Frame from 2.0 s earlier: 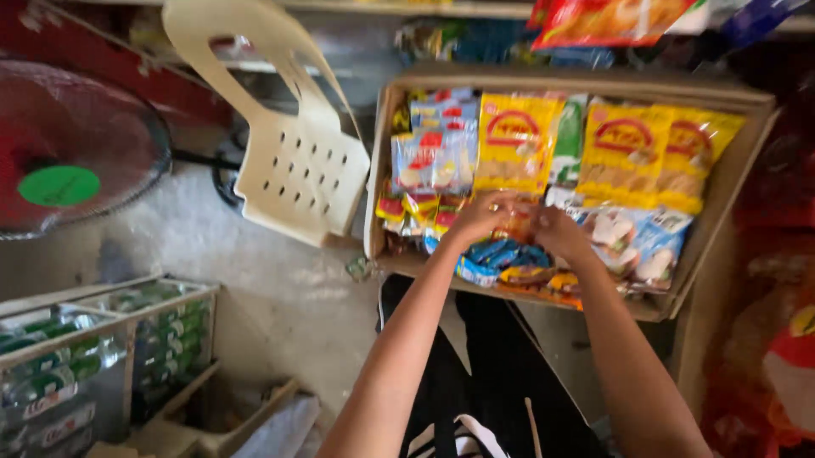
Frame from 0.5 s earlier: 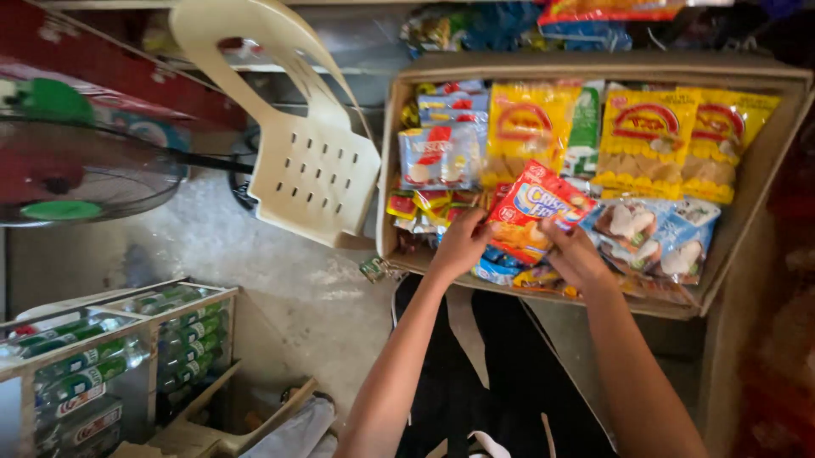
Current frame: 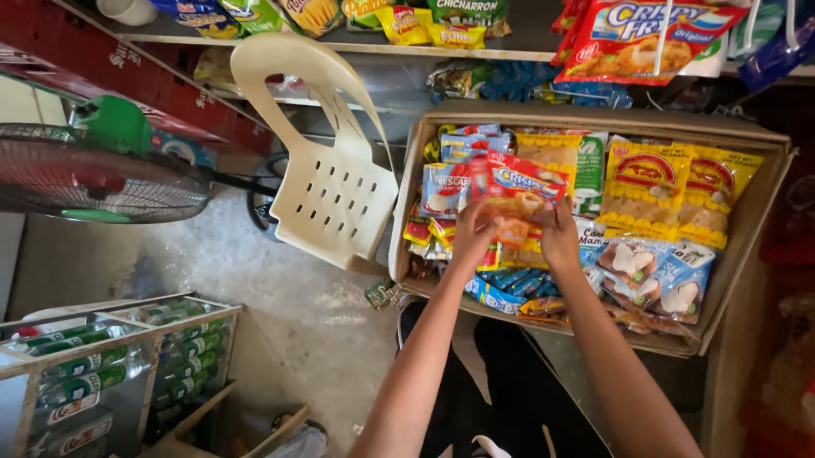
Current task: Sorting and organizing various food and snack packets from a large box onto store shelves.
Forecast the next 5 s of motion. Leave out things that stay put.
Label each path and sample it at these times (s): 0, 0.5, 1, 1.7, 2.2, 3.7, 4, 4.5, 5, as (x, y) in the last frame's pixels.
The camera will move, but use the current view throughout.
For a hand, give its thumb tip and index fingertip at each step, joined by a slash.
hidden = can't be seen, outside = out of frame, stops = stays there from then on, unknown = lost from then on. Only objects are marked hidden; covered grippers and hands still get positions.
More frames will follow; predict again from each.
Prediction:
red Crispy Fry packet: (520, 198) (587, 172) (659, 144) (648, 62) (650, 23) (650, 23) (650, 23) hidden hidden
red Crispy Fry packet: hidden (517, 235) (517, 235) (517, 235) (520, 204) (636, 132) (629, 121) (651, 44) outside
left hand: (499, 219)/(489, 193) (538, 181)/(516, 150) (578, 157)/(581, 105) (591, 76)/(591, 15) (515, 198)/(518, 173) (538, 153)/(553, 115) (541, 140)/(555, 102) (591, 81)/(603, 9) (598, 80)/outside
right hand: (546, 205)/(545, 196) (604, 188)/(595, 181) (656, 141)/(636, 136) (683, 34)/(664, 44) (559, 213)/(552, 193) (668, 140)/(669, 128) (668, 128)/(669, 118) (696, 42)/(686, 50) (655, 45)/outside

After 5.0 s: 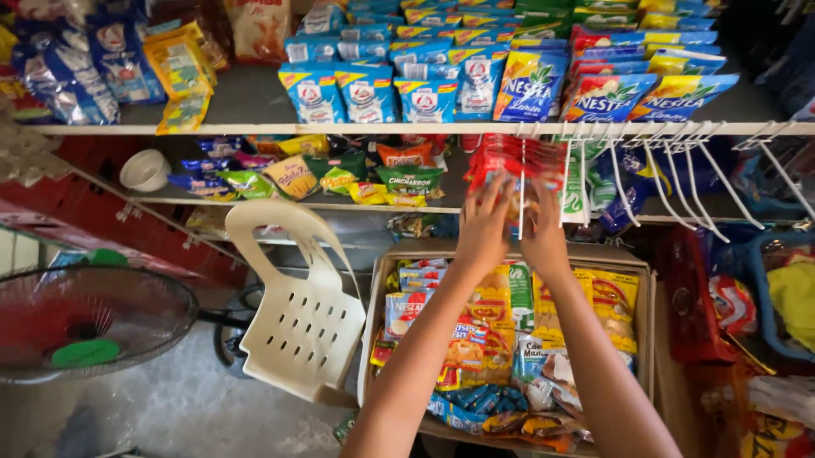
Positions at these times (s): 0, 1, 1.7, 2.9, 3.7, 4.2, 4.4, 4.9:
red Crispy Fry packet: (466, 343) (462, 324) (470, 320) (511, 233) (503, 185) stops
yellow packet with red logo: (492, 349) (492, 349) (492, 349) (492, 349) (484, 340) (477, 335) (484, 335) (555, 273)
left hand: (500, 231)/(513, 178) (439, 367)/(431, 331) (441, 340)/(444, 331) (479, 262)/(478, 227) (470, 331)/(474, 317) (465, 338)/(466, 333) (470, 335)/(472, 333) (527, 314)/(524, 279)
right hand: (530, 212)/(538, 178) (473, 361)/(460, 351) (491, 325)/(489, 330) (548, 228)/(538, 225) (509, 321)/(507, 315) (500, 344)/(502, 331) (501, 341)/(511, 318) (560, 293)/(558, 276)

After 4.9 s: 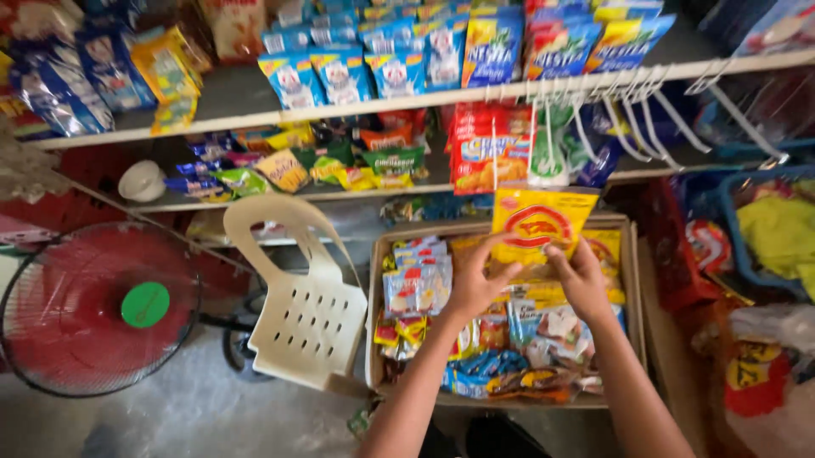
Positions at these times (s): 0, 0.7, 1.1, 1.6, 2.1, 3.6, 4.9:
yellow packet with red logo: (540, 228) (556, 218) (558, 219) (556, 202) (556, 165) stops
yellow packet with red logo: (469, 251) (469, 251) (469, 251) (469, 251) (469, 251) (536, 255) (551, 233)
left hand: (519, 265)/(513, 235) (536, 257)/(530, 220) (536, 257)/(530, 219) (538, 240)/(531, 202) (525, 231)/(517, 195) (510, 240)/(504, 234) (523, 204)/(520, 211)
right hand: (548, 249)/(546, 236) (574, 235)/(574, 228) (576, 233)/(580, 222) (574, 216)/(581, 210) (565, 209)/(563, 209) (581, 301)/(564, 261) (579, 239)/(572, 240)

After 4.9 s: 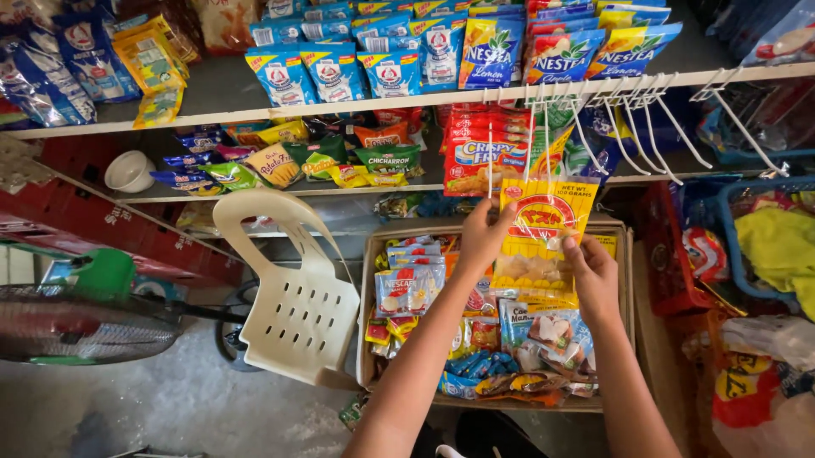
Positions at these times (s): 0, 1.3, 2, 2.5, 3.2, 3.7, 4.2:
yellow packet with red logo: (541, 234) (555, 177) (555, 177) (555, 177) (555, 177) hidden hidden
yellow packet with red logo: (543, 279) (543, 279) (545, 256) (570, 269) (568, 234) (554, 200) (577, 168)
left hand: (514, 206)/(511, 212) (464, 316)/(460, 304) (536, 300)/(524, 295) (540, 292)/(526, 265) (541, 245)/(522, 204) (544, 228)/(522, 185) (534, 271)/(533, 238)
right hand: (568, 241)/(562, 241) (495, 307)/(490, 296) (548, 337)/(535, 316) (574, 277)/(570, 276) (574, 236)/(573, 231) (567, 211)/(568, 216) (579, 301)/(574, 280)

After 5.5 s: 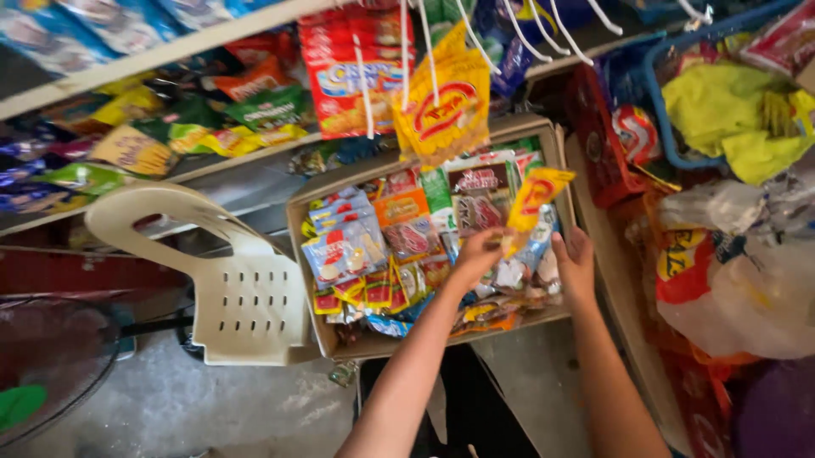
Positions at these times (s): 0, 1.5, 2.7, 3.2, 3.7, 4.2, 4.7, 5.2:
yellow packet with red logo: (531, 207) (458, 149) (440, 119) stops
brown Prawn Crackers packet: (481, 197) (481, 197) (499, 223) (476, 200) (510, 165) (531, 150) (522, 153) (513, 161)
left hand: (511, 248)/(514, 232) (452, 198)/(428, 148) (479, 237)/(467, 220) (457, 240)/(442, 215) (482, 233)/(460, 183) (499, 218)/(479, 163) (494, 217)/(474, 163) (487, 219)/(465, 165)
right hand: (559, 237)/(571, 227) (500, 178)/(495, 173) (511, 250)/(520, 235) (497, 221)/(498, 220) (542, 189)/(574, 150) (562, 169)/(565, 137) (554, 170)/(555, 139) (547, 170)/(547, 138)

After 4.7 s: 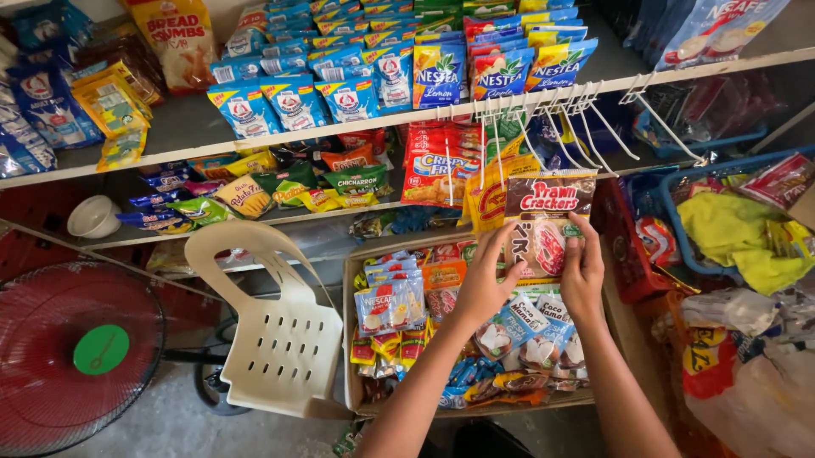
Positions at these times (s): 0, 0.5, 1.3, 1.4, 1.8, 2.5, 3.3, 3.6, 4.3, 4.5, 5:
yellow packet with red logo: (490, 197) (490, 197) (490, 197) (490, 197) (490, 197) (489, 181) (496, 189) stops
brown Prawn Crackers packet: (548, 225) (541, 230) (533, 220) (531, 218) (514, 191) hidden hidden hidden hidden hidden hidden
blue Coco Mama pouch: (509, 327) (509, 327) (509, 327) (509, 327) (509, 327) (509, 327) (504, 316) (482, 318) (446, 296) (485, 277) (631, 233)
left hand: (525, 265)/(513, 222) (520, 266)/(507, 224) (515, 253)/(502, 210) (514, 250)/(501, 209) (526, 246)/(519, 205) (489, 244)/(476, 203) (495, 345)/(490, 324) (485, 326)/(471, 292) (445, 303)/(437, 289) (480, 303)/(464, 274) (621, 283)/(596, 223)
right hand: (572, 237)/(573, 216) (567, 237)/(567, 214) (560, 223)/(565, 197) (567, 223)/(570, 190) (522, 194)/(526, 152) (501, 227)/(488, 194) (530, 320)/(522, 310) (492, 318)/(488, 310) (450, 331)/(458, 321) (487, 308)/(489, 299) (637, 257)/(641, 237)

